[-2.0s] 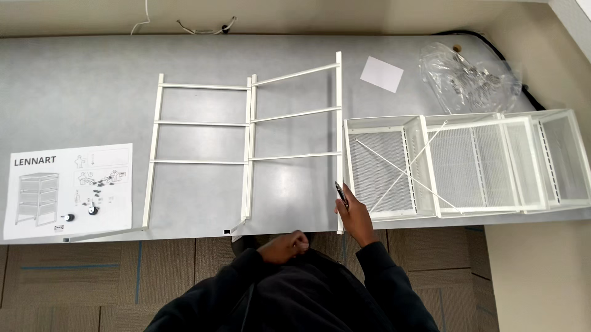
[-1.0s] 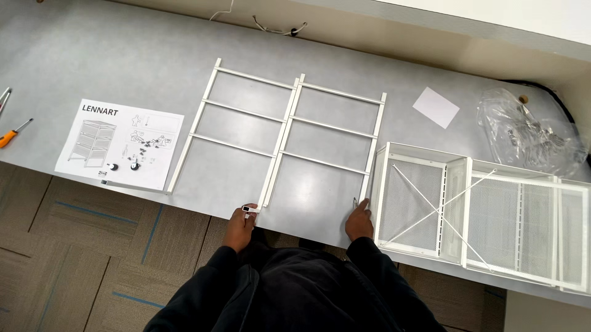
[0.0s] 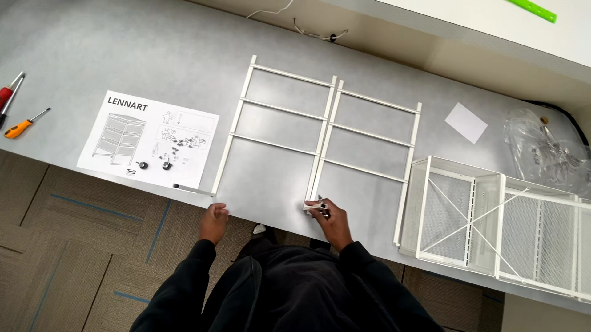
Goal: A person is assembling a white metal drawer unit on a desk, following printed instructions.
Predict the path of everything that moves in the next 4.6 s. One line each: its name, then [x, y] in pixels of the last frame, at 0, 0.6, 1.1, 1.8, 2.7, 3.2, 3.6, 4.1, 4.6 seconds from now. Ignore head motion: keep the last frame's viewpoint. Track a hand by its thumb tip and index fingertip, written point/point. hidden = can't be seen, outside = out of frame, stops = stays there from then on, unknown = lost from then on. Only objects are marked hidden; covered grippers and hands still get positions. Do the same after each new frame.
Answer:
white ladder-like side frame: [277, 131] [277, 131] [277, 131] [277, 131] [278, 127] [269, 126] [279, 129] [300, 130] [317, 133]
short white metal bar: [315, 207] [289, 196] [149, 128] [217, 154] [213, 157] stops
short white metal bar: [193, 190] [193, 190] [193, 190] [193, 190] [204, 192] [233, 214] [289, 241] [351, 247] [388, 262]
black and yellow screwdriver: [324, 208] [290, 223] [283, 224] [294, 235] [268, 219] [281, 228] [338, 259] [385, 268] [376, 287]
left hand: [225, 213]/[225, 207] [259, 219]/[265, 220] [150, 171]/[158, 167] [205, 174]/[204, 168] [217, 193]/[220, 193] [236, 204]/[241, 196] [261, 227]/[277, 211] [281, 227]/[286, 209] [295, 226]/[311, 219]
right hand: [308, 209]/[308, 202] [283, 196]/[280, 191] [279, 199]/[271, 198] [296, 211]/[285, 213] [253, 215]/[253, 211] [271, 222]/[274, 208] [342, 245]/[340, 236] [402, 249]/[393, 242] [389, 261]/[365, 259]

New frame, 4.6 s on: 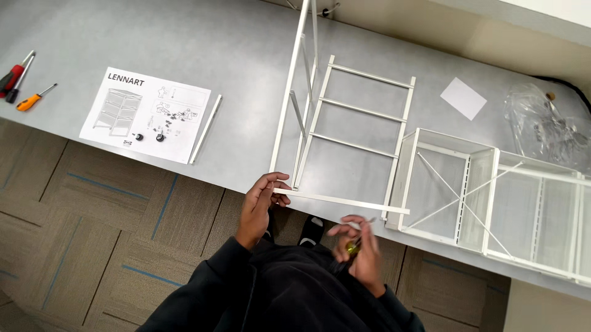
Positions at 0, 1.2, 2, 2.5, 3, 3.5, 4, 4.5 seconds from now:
white ladder-like side frame: [298, 97] [304, 103] [309, 101] [311, 103] [308, 103] [309, 91] [301, 87] [301, 82]
short white metal bar: [342, 201] [352, 204] [355, 212] [358, 214] [355, 209] [350, 206] [333, 202] [327, 201]
black and yellow screwdriver: [352, 247] [294, 236] [297, 234] [295, 232] [291, 230] [278, 224] [264, 219] [263, 214]
left hand: [270, 183]/[287, 178] [286, 184]/[301, 173] [293, 192]/[307, 180] [294, 204]/[310, 182] [295, 258]/[284, 245] [276, 245]/[267, 241] [249, 227]/[268, 238] [247, 222]/[271, 239]
right hand: [366, 223]/[342, 221] [297, 212]/[291, 195] [304, 210]/[302, 192] [303, 209]/[310, 186] [297, 205]/[309, 181] [325, 175]/[299, 176] [301, 169]/[284, 164] [296, 167]/[280, 161]

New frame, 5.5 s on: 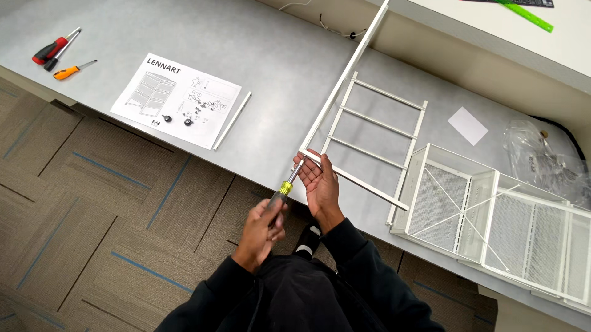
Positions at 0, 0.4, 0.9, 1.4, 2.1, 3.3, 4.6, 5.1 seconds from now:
left hand: [278, 198]/[285, 208] [271, 189]/[288, 207] [289, 200]/[276, 191] [263, 185]/[280, 192] [286, 197]/[269, 182] [278, 191]/[282, 194] [289, 192]/[277, 185] [274, 186]/[277, 190]
right hand: [323, 155]/[309, 150] [326, 153]/[311, 149] [331, 153]/[316, 148] [328, 152]/[314, 147] [327, 152]/[313, 147] [320, 148]/[308, 142] [317, 148]/[305, 138] [315, 147]/[303, 138]

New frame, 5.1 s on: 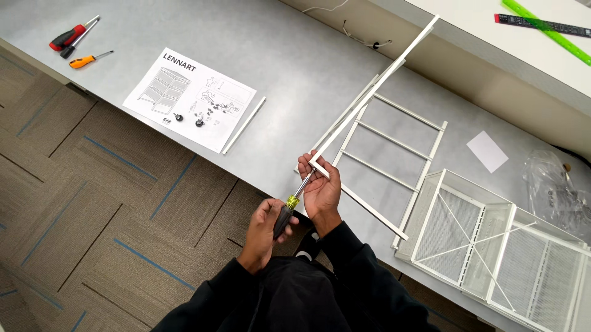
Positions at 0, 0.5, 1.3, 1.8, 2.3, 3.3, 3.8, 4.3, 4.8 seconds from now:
white ladder-like side frame: [363, 100] [364, 99] [367, 99] [365, 92] [351, 89] [336, 87] [340, 93] [336, 88] [331, 85]
short white metal bar: [360, 202] [361, 202] [365, 203] [362, 200] [344, 191] [327, 184] [341, 195] [329, 185] [262, 147]
black and yellow screwdriver: [291, 204] [290, 202] [278, 176] [314, 141] [310, 137] [305, 138] [304, 140] [295, 132] [295, 131]
small dark screw: hidden hidden [315, 180] hidden hidden hidden [195, 82] stops
left hand: [280, 203]/[283, 207] [292, 214]/[277, 199] [295, 185]/[288, 188] [328, 163]/[314, 156] [321, 156]/[314, 149] [316, 155]/[309, 151] [315, 148]/[311, 154] [308, 140]/[301, 145] [305, 141]/[300, 145]
right hand: [326, 164]/[314, 152] [327, 164]/[314, 153] [330, 164]/[311, 158] [329, 162]/[318, 167] [309, 181]/[302, 184] [296, 180]/[297, 173] [344, 193]/[338, 183] [323, 189]/[321, 189] [258, 153]/[258, 156]

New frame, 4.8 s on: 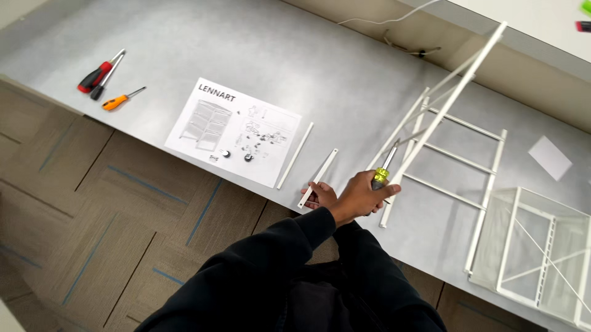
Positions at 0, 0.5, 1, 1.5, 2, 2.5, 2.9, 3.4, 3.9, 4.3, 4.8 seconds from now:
white ladder-like side frame: [423, 126] [416, 125] [419, 123] [417, 118] [397, 124] [395, 135] [448, 162] [466, 184] [456, 175] [459, 177] [466, 177]
short white metal bar: [318, 178] [305, 165] [302, 155] stops
black and yellow screwdriver: [380, 175] [378, 177] [381, 180] [366, 176] [337, 176] [322, 192] [351, 209] [371, 215] [367, 207] [367, 206] [371, 206]
left hand: [398, 188]/[386, 190] [396, 188]/[386, 192] [399, 191]/[388, 195] [383, 185]/[374, 186] [350, 191]/[346, 185] [335, 206]/[333, 185] [363, 220]/[363, 202] [380, 227]/[377, 213] [377, 218]/[370, 204] [375, 215]/[370, 200] [381, 213]/[375, 198]
right hand: [309, 181]/[309, 184] [296, 178]/[299, 177] [298, 178]/[306, 171] [367, 191]/[362, 197] [353, 206]/[361, 203] [364, 216]/[365, 217] [429, 247]/[430, 244] [466, 257]/[466, 254] [466, 247]/[468, 246] [462, 251]/[467, 249] [452, 256]/[462, 255]

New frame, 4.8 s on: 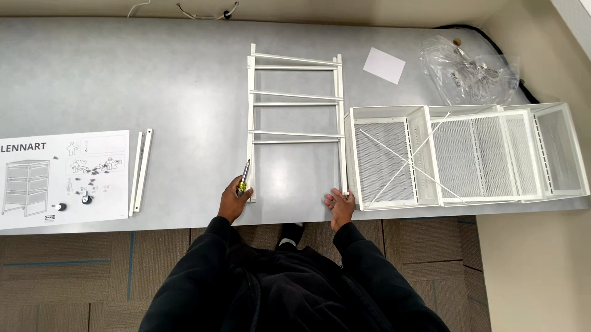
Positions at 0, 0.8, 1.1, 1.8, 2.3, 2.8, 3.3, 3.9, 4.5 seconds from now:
black and yellow screwdriver: [242, 185] [245, 186] [248, 192] [253, 196] [253, 197] [255, 197] [256, 199] [228, 210] [227, 217]
left hand: [252, 188]/[245, 176] [255, 192]/[248, 177] [260, 202]/[249, 188] [255, 205]/[253, 196] [254, 205]/[251, 197] [256, 204]/[251, 197] [257, 205]/[254, 199] [235, 208]/[236, 205] [144, 194]/[143, 187]
right hand: [334, 195]/[347, 189] [339, 206]/[349, 193] [338, 212]/[345, 200] [342, 200]/[339, 192] [342, 200]/[342, 199] [342, 200]/[343, 198] [334, 199]/[339, 192] [233, 223]/[236, 213] [224, 227]/[231, 227]

